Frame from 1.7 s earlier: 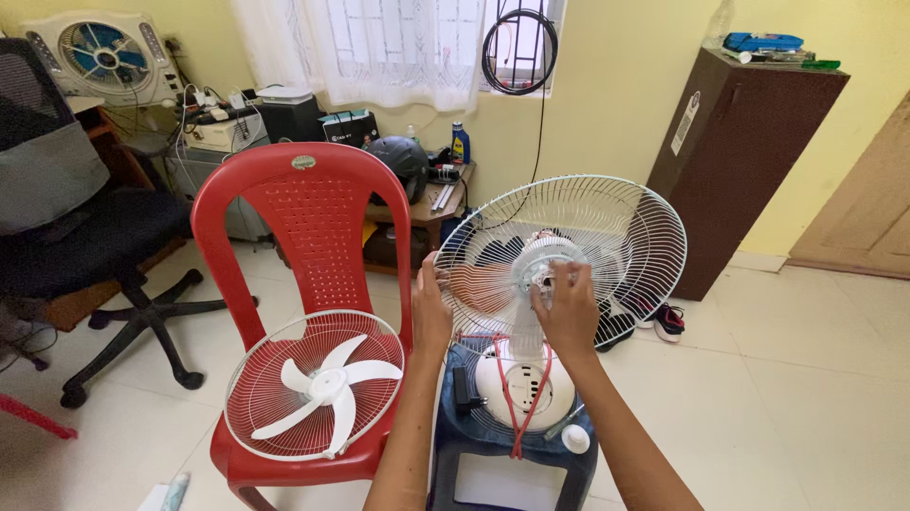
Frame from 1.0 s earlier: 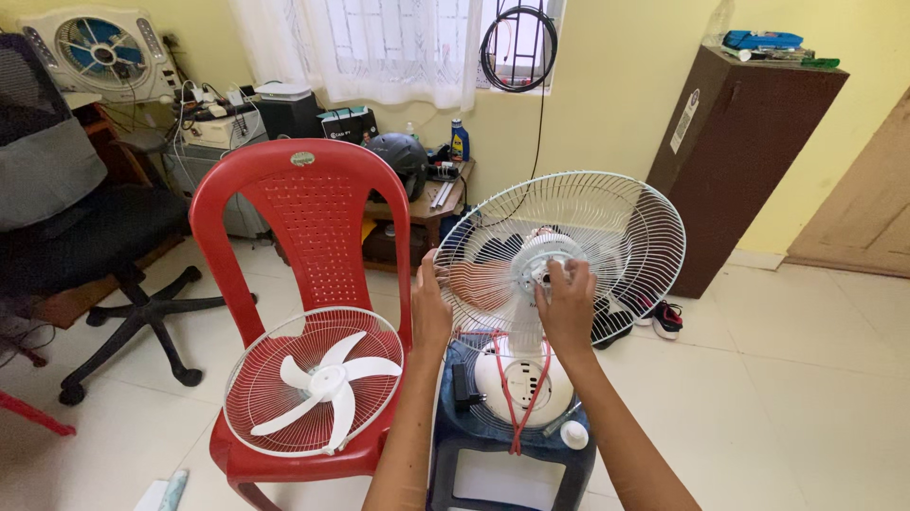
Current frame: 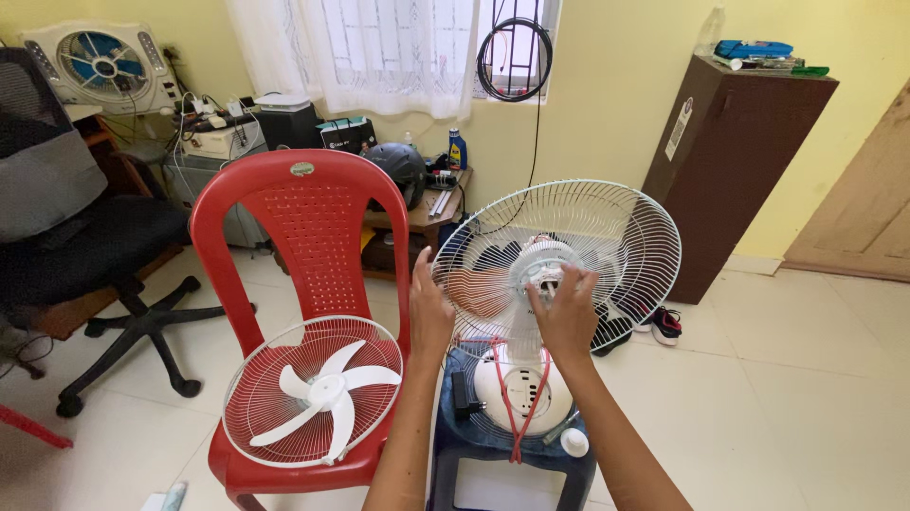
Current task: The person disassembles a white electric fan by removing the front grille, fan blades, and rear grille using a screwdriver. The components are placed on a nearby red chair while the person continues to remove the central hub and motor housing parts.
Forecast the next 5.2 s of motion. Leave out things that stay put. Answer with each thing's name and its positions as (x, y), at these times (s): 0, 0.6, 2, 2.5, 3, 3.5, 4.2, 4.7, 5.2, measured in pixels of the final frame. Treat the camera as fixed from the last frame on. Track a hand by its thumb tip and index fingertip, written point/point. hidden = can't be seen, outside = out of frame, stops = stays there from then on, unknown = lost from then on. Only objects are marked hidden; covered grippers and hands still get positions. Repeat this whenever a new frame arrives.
left hand: (434, 292)/(429, 246) (446, 270)/(463, 213) (443, 278)/(457, 219) stops

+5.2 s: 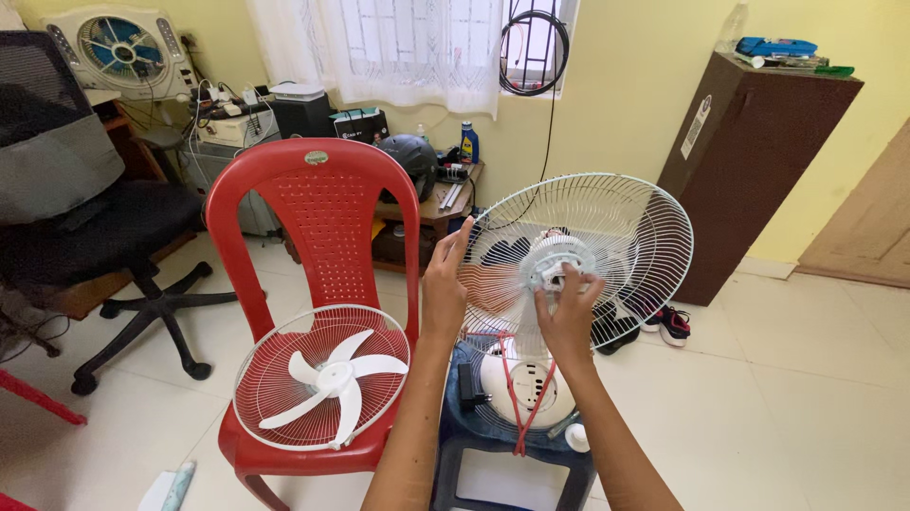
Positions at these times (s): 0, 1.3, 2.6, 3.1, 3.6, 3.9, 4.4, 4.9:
white star-shaped lock nut: (557, 277) (559, 278) (559, 278) (560, 282) (512, 399) (487, 427) (490, 418) (490, 418)
left hand: (450, 274)/(469, 217) (450, 279)/(467, 220) (449, 276)/(466, 220) (448, 280)/(465, 220) (446, 301)/(435, 250) (437, 332)/(435, 275) (439, 339)/(433, 293) (454, 342)/(427, 300)
right hand: (538, 288)/(569, 263) (542, 284)/(573, 268) (542, 276)/(572, 267) (546, 292)/(563, 269) (503, 405)/(512, 372) (485, 442)/(485, 416) (523, 390)/(541, 374) (645, 310)/(664, 299)

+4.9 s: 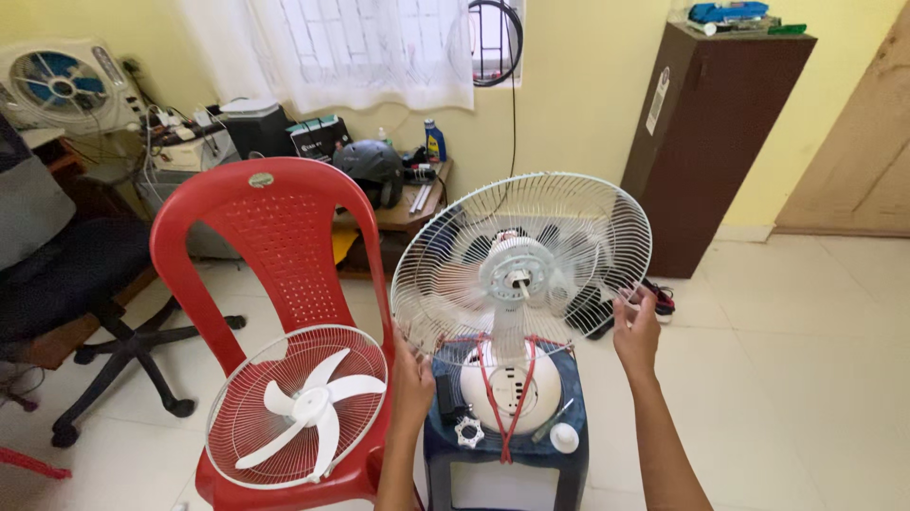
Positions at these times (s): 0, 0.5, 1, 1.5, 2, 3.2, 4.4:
white wire rear fan grille: (520, 268) (522, 278) (467, 310) (315, 381) (317, 427) (306, 402) (306, 411)
left hand: (426, 357)/(393, 319) (417, 365)/(389, 329) (313, 378)/(291, 356) (228, 476)/(237, 465) (263, 506)/(266, 500) (389, 441)/(358, 421) (510, 264)/(492, 255)
right hand: (617, 298)/(634, 285) (646, 319)/(652, 306) (638, 339)/(657, 313) (411, 411)/(439, 354) (390, 474)/(397, 420) (438, 429)/(430, 379) (527, 262)/(550, 256)

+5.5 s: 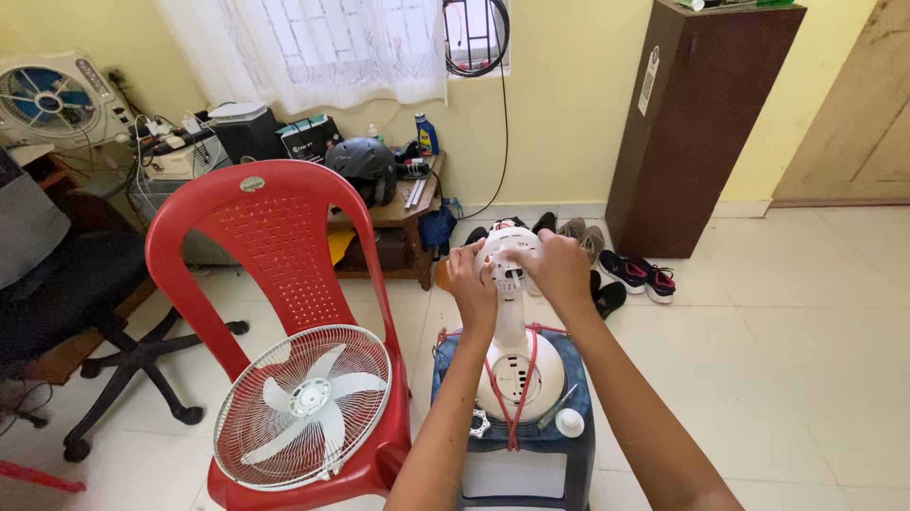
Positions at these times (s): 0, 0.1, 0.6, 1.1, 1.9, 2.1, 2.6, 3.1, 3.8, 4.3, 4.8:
green-handled screwdriver: (556, 409) (556, 409) (556, 409) (556, 409) (556, 409) (556, 409) (556, 409) (556, 409) (556, 409) (563, 390) (563, 270)
left hand: (488, 264)/(482, 242) (487, 266)/(481, 239) (503, 277)/(482, 243) (489, 238)/(479, 248) (498, 243)/(483, 226) (502, 237)/(498, 225) (500, 237)/(498, 227) (494, 235)/(498, 226) (477, 263)/(494, 225) stops
right hand: (505, 249)/(540, 251) (502, 256)/(541, 250) (525, 267)/(545, 251) (508, 234)/(541, 248) (519, 242)/(515, 219) (518, 234)/(510, 220) (515, 233)/(509, 222) (516, 234)/(509, 224) (571, 325)/(564, 329) (526, 413)/(530, 411) (581, 279)/(587, 266)

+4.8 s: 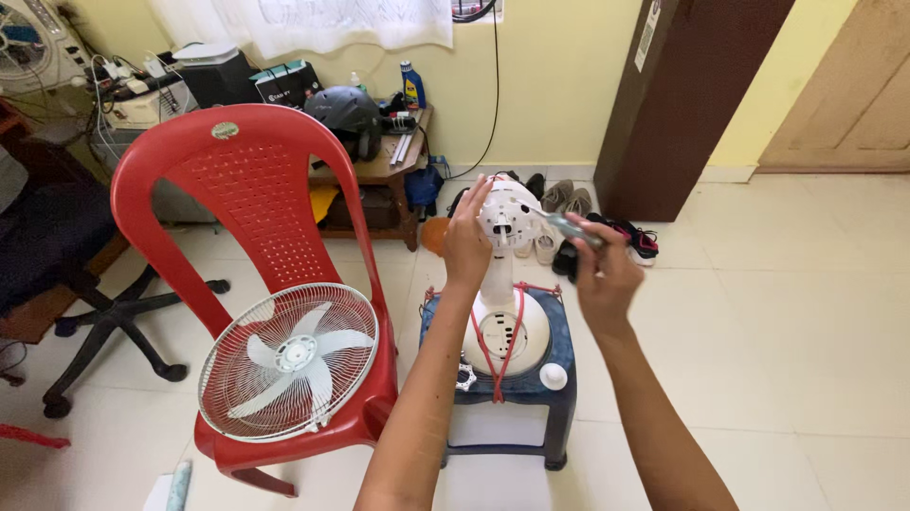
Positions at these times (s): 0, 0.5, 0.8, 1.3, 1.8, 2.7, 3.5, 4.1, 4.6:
green-handled screwdriver: (564, 226) (502, 221) (508, 219) (489, 220) (485, 220) (460, 231) (531, 226) (540, 223) (541, 203)
left hand: (471, 221)/(488, 180) (470, 225)/(484, 177) (467, 225)/(485, 177) (468, 226)/(483, 177) (467, 229)/(484, 178) (469, 230)/(485, 180) (471, 193)/(484, 182) (490, 206)/(470, 203) (489, 227)/(475, 191)
right hand: (576, 237)/(584, 224) (523, 232)/(528, 217) (537, 229)/(539, 219) (520, 230)/(524, 219) (528, 224)/(529, 216) (503, 242)/(494, 231) (549, 240)/(547, 231) (559, 240)/(566, 251) (523, 219)/(541, 197)

